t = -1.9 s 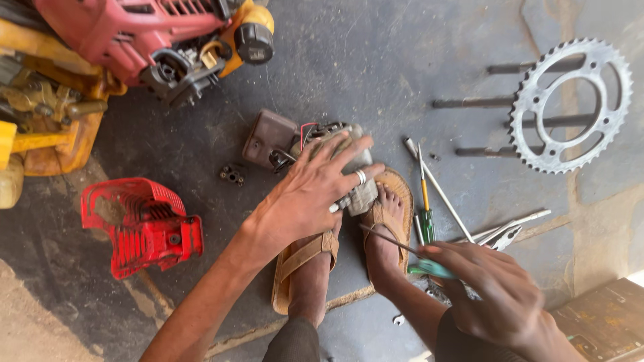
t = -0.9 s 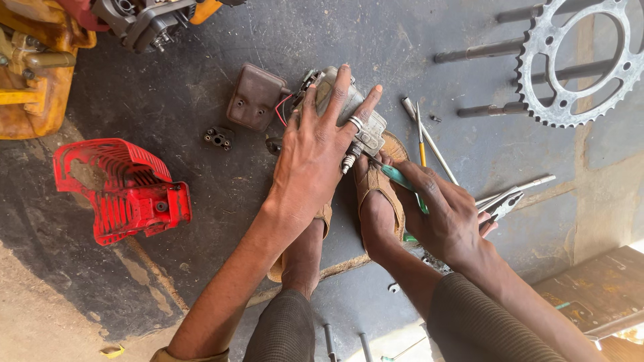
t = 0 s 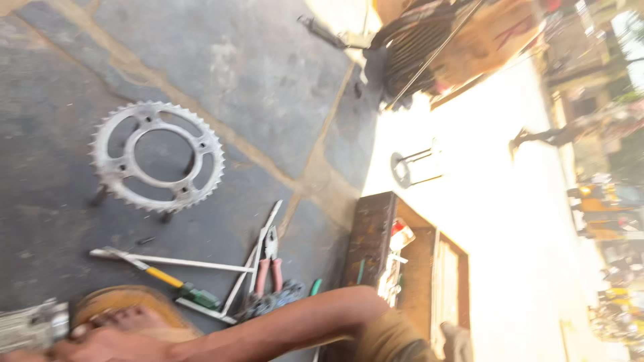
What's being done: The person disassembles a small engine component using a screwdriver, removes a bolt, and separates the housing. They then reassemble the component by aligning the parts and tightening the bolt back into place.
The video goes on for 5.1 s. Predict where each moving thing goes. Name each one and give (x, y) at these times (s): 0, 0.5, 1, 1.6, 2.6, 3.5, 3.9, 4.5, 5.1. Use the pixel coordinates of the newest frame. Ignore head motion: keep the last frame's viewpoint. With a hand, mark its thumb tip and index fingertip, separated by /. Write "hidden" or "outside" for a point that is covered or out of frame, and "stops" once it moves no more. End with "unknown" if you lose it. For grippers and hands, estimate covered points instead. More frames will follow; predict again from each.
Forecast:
teal T-handle screwdriver: hidden hidden hidden hidden (24, 300) (39, 329) outside (11, 332) (26, 320)
finned cylinder head with spark plug: hidden hidden (54, 323) (10, 306) outside outside outside outside outside

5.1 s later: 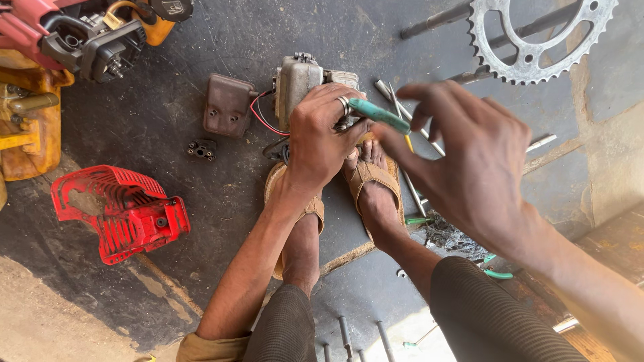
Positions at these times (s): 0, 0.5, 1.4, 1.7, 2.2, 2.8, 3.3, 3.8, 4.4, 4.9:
teal T-handle screwdriver: (376, 115) (370, 124) (371, 139) (371, 116) (372, 112) (387, 130) (393, 106) (386, 110) (397, 112) (387, 62)
finned cylinder head with spark plug: (342, 83) (342, 86) (342, 81) (343, 81) (340, 82) (338, 80) (344, 88) (350, 96) (347, 96) hidden
left hand: (372, 122)/(365, 102) (365, 126)/(368, 112) (350, 126)/(374, 113) (369, 122)/(368, 108) (353, 126)/(368, 113) (371, 126)/(372, 114) (369, 120)/(371, 119) (360, 120)/(373, 109) (373, 120)/(368, 108) (384, 113)/(361, 101)
right hand: (384, 133)/(401, 99) (400, 123)/(394, 126) (397, 131)/(371, 114) (396, 118)/(380, 83) (394, 134)/(367, 125) (365, 140)/(349, 100) (362, 118)/(380, 70) (371, 134)/(366, 95) (378, 145)/(426, 62) (349, 142)/(356, 116)

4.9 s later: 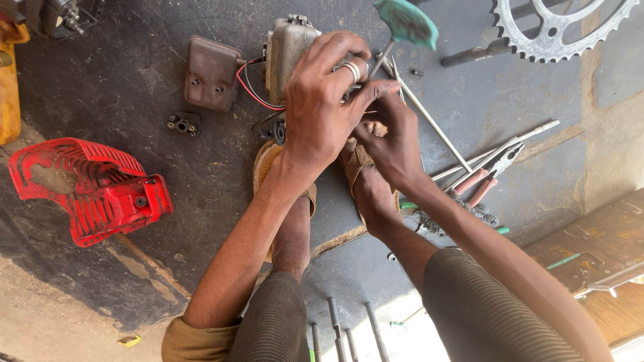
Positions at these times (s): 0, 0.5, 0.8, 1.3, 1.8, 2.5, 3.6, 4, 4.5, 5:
teal T-handle screwdriver: (402, 27) (398, 27) (397, 23) (336, 6) (373, 41) (294, 4) (341, 22) (342, 29) stops
grey metal engine crankcase: (293, 54) (291, 53) (290, 51) (276, 43) (276, 43) (279, 54) (297, 76) (295, 78) (304, 76) (302, 76)
finned cylinder head with spark plug: hidden hidden hidden (337, 79) (337, 79) (322, 75) (341, 100) (341, 106) (337, 101) (333, 115)
left hand: (394, 88)/(369, 73) (390, 84)/(362, 76) (387, 82)/(363, 73) (347, 47)/(349, 50) (343, 61)/(347, 69) (304, 22)/(278, 22) (335, 36)/(320, 23) (334, 39)/(321, 18) (323, 32)/(323, 29) (321, 31)/(320, 24)
right hand: (350, 119)/(359, 91) (355, 102)/(349, 105) (356, 96)/(352, 100) (419, 89)/(420, 85) (417, 89)/(422, 84) (344, 102)/(311, 25) (352, 123)/(336, 59) (355, 122)/(337, 65) (332, 116)/(332, 58) (342, 137)/(328, 82)

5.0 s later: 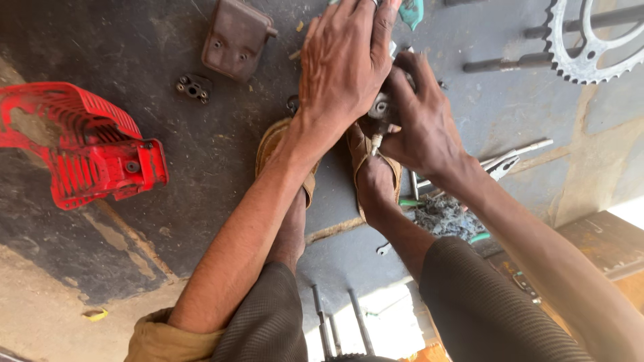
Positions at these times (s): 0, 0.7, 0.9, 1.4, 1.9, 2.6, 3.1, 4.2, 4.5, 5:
teal T-handle screwdriver: (411, 12) (405, 8) (414, 13) hidden hidden (427, 124) (377, 115) (350, 132) (344, 136) (371, 142)
grey metal engine crankcase: (350, 55) (371, 62) (379, 68) hidden hidden (378, 35) stops
finned cylinder head with spark plug: (382, 103) (485, 121) (501, 134) (492, 147) (459, 162) (458, 171) (427, 172) (492, 131) (492, 124) (504, 120)
right hand: (379, 127)/(382, 67) (453, 137)/(514, 73) (463, 153)/(524, 84) (456, 163)/(510, 102) (454, 179)/(482, 131) (435, 205)/(473, 137) (413, 201)/(439, 140) (467, 140)/(514, 107) (470, 133)/(519, 102) (500, 166)/(544, 112)

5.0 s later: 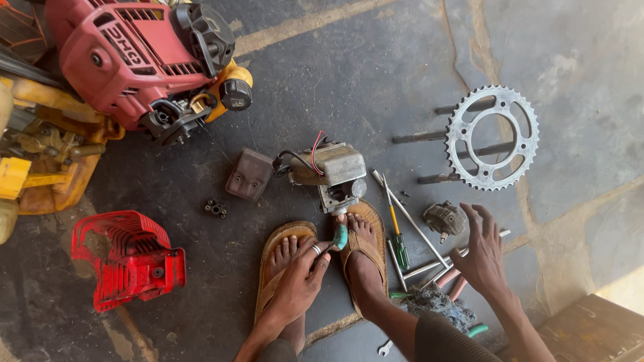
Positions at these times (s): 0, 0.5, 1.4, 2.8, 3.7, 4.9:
teal T-handle screwdriver: (339, 238) (400, 249) hidden (433, 259) (417, 246) (403, 243)
grey metal engine crankcase: (331, 174) (331, 174) (335, 166) (329, 187) (324, 178) (289, 195)
left hand: (330, 255)/(334, 248) (371, 257)/(376, 248) (358, 168)/(345, 134) (342, 214)/(356, 190) (327, 233)/(334, 221) (307, 233)/(252, 198)
right hand: (448, 249)/(461, 204) (399, 250)/(396, 235) (417, 275)/(417, 256) (422, 259)/(421, 253) (408, 253)/(407, 245) (394, 250)/(392, 239)

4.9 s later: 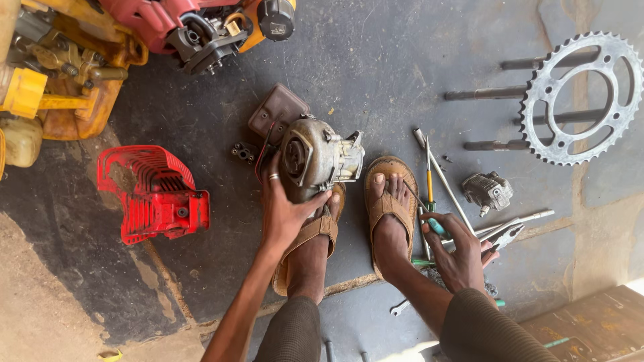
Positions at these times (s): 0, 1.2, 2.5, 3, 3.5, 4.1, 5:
teal T-handle screwdriver: (435, 225) (457, 178) (424, 189) (432, 185) (437, 209) (430, 177) (366, 213)
grey metal engine crankcase: (317, 155) (350, 168) stops
left hand: (332, 198)/(278, 153) (334, 208)/(349, 150) (329, 200)/(355, 143) stops
right hand: (423, 231)/(424, 218) (450, 168)/(454, 159) (399, 221)/(400, 204) (470, 202)/(431, 149) (421, 206)/(418, 184) (432, 190)/(429, 170) (365, 224)/(360, 199)

